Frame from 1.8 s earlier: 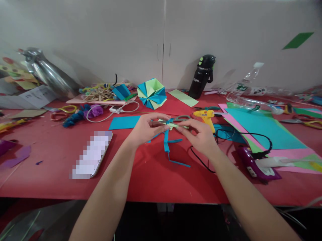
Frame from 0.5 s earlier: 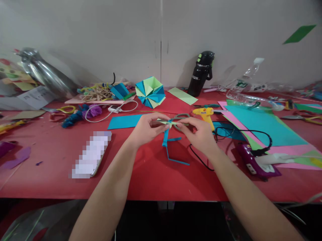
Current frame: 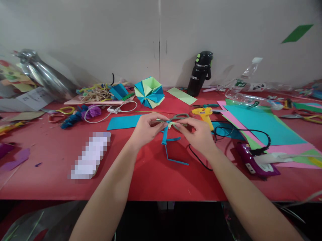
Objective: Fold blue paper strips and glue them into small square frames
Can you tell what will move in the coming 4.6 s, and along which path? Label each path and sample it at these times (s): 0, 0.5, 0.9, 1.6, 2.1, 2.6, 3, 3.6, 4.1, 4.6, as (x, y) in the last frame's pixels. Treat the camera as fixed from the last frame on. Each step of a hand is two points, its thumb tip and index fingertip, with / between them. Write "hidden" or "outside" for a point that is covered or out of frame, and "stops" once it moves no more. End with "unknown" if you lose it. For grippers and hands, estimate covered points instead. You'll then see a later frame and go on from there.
green paper roll with attached blue strip: (167, 125) (167, 124) (167, 124) (167, 124) (158, 119) (160, 124) (164, 132) (164, 134) (164, 135) (164, 137)
folded blue paper strip: (167, 153) (167, 153) (167, 153) (167, 153) (167, 153) (175, 142) (174, 140) (176, 140) stops
left hand: (171, 124)/(169, 122) (170, 124)/(169, 121) (169, 123)/(169, 122) (170, 125)/(169, 122) (160, 119)/(158, 116) (162, 124)/(159, 121) (163, 131)/(164, 129) (162, 134)/(165, 132) (163, 135)/(165, 134) (163, 136)/(165, 136)
right hand: (177, 125)/(175, 125) (177, 125)/(175, 124) (177, 125)/(174, 124) (178, 125)/(175, 123) (174, 136)/(174, 129) (179, 132)/(178, 131) (178, 128)/(178, 130) (176, 133)/(176, 131) (178, 136)/(176, 131) (179, 135)/(176, 134)

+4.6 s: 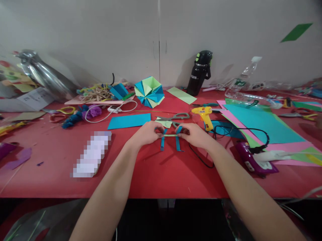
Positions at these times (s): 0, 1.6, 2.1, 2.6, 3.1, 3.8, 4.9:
yellow hot glue gun: (204, 112) hidden (208, 110) (201, 123) (197, 127) stops

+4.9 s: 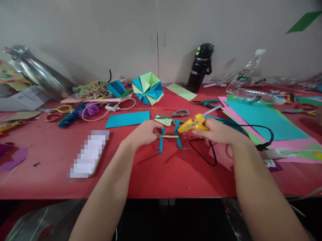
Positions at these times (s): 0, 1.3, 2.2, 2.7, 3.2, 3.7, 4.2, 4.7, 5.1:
yellow hot glue gun: (195, 124) (209, 108) stops
right hand: (191, 132)/(196, 129) (203, 115)/(204, 112) (201, 113)/(199, 112) (177, 125)/(178, 125) (176, 127)/(178, 127) (176, 127)/(178, 128) (178, 133)/(180, 133) (177, 134)/(179, 137) (177, 134)/(179, 136)

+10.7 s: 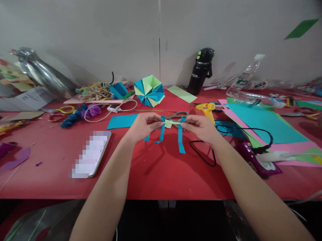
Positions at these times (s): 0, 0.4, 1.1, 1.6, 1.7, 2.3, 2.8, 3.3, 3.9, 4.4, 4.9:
green paper roll with attached blue strip: (165, 124) (165, 124) (164, 123) (164, 123) (164, 124) (163, 132) (163, 135) stops
short blue paper roll: hidden hidden hidden hidden hidden (155, 128) (162, 117) (172, 137) (168, 148) (170, 148) (172, 146)
left hand: (166, 124)/(164, 122) (166, 124)/(164, 122) (165, 123)/(162, 122) (165, 123)/(162, 122) (165, 124)/(163, 122) (154, 132)/(152, 130) (160, 120)/(159, 119) (170, 138)/(171, 139) (157, 148)/(160, 150) (165, 147)/(165, 150) (168, 149)/(166, 150)
right hand: (180, 125)/(181, 124) (181, 127)/(183, 126) (183, 125)/(180, 124) (182, 122)/(182, 122) (181, 123)/(181, 124) (178, 129)/(178, 129) (180, 124)/(181, 123) (175, 139)/(173, 139) (175, 146)/(175, 147) (180, 140)/(184, 141) unknown

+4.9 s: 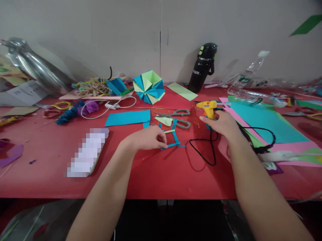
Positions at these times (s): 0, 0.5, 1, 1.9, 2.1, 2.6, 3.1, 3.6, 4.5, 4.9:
yellow hot glue gun: (213, 103) (217, 99) (204, 117) (182, 135) (182, 135) (181, 136) (179, 136) (179, 137) (182, 137) (189, 135)
green paper roll with attached blue strip: (165, 133) (165, 133) (165, 133) (162, 150) (162, 135) (163, 135) (163, 135) (163, 138) stops
folded blue paper strip: (175, 135) (175, 135) (175, 135) (175, 135) (176, 144) (178, 146) stops
short blue paper roll: (172, 145) (170, 135) (161, 111) (170, 134) (171, 139) (168, 134) (168, 135) (167, 133) stops
left hand: (168, 148)/(165, 149) (163, 138)/(162, 141) (159, 119)/(160, 122) (167, 138)/(165, 147) (167, 143)/(165, 149) (165, 140)/(162, 147) (164, 140)/(161, 146) (164, 139)/(161, 145) stops

